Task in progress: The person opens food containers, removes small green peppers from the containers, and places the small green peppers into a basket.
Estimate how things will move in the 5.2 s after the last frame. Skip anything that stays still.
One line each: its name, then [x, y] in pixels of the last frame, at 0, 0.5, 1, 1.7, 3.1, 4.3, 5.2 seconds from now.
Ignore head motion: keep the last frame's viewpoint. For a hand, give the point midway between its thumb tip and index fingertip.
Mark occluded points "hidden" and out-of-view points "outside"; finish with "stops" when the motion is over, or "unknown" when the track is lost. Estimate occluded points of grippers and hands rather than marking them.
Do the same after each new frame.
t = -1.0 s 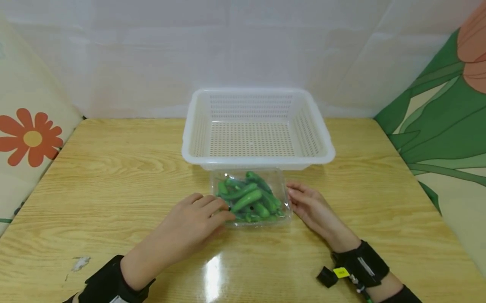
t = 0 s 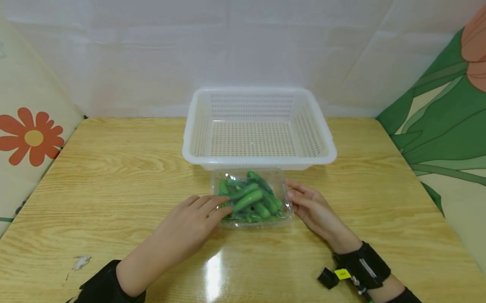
left hand: [236, 218] [235, 219] [231, 216] [236, 218] [234, 214] [271, 210] [281, 211]

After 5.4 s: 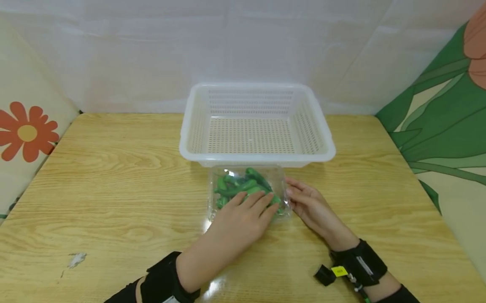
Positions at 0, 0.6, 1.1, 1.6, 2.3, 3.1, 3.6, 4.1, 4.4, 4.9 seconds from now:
left hand: [280, 209] [291, 212] [294, 207] [290, 206] [291, 205] stops

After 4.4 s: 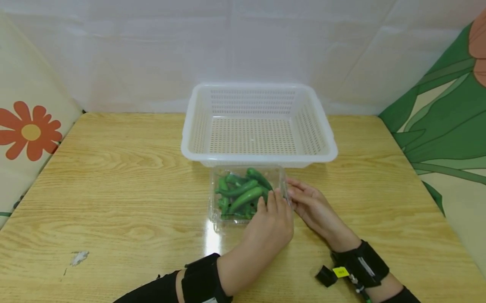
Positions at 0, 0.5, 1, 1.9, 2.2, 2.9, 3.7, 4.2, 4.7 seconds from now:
left hand: [295, 205] [295, 207] [294, 206] [297, 205] [295, 203] [277, 194] [266, 189] [257, 185] [258, 187]
right hand: [297, 186] [296, 186] [296, 186] [297, 185] [297, 185] [297, 184] [296, 185] [293, 194] [295, 215]

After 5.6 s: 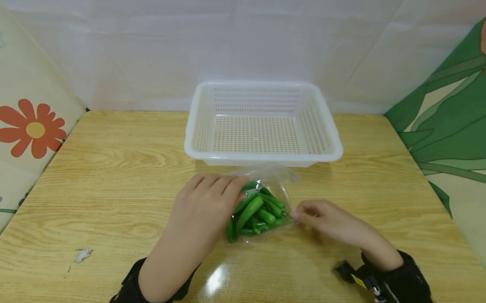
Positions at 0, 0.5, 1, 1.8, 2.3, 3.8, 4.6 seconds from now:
clear plastic clamshell container: [254, 210] [254, 217] [256, 222] [257, 227] [254, 228] [258, 208] [256, 207]
small green pepper: [250, 210] [255, 218] [264, 227] [275, 231] [274, 230] [279, 209] [278, 206]
left hand: [256, 185] [240, 184] [232, 186] [216, 190] [198, 196] [191, 208] [192, 210]
right hand: [303, 219] [308, 215] [312, 205] [314, 199] [312, 191] [312, 185] [311, 184]

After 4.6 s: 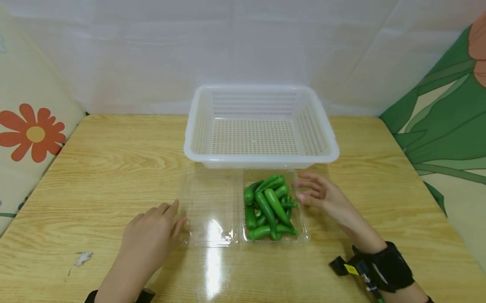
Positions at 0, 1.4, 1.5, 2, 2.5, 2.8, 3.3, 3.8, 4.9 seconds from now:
left hand: [192, 211] [195, 210] [193, 210] [195, 203] [217, 196] [226, 193] [239, 188] [248, 183] [246, 193]
right hand: [309, 185] [304, 188] [305, 188] [314, 184] [316, 184] [311, 184] [295, 180] [274, 188] [274, 203]

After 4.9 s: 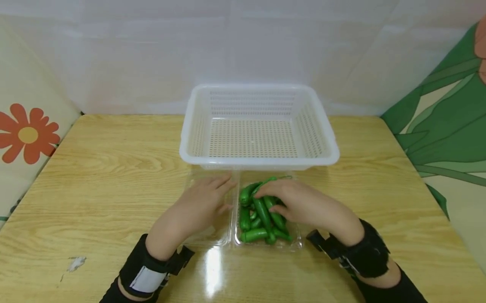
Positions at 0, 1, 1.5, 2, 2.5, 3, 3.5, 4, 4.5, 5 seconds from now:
small green pepper: [275, 211] [278, 208] [280, 206] [282, 200] [277, 194] [278, 179] [287, 160] [291, 157] [297, 155] [298, 155]
right hand: [274, 205] [276, 210] [283, 217] [284, 210] [282, 201] [287, 188] [299, 168] [302, 161] [306, 159] [308, 156]

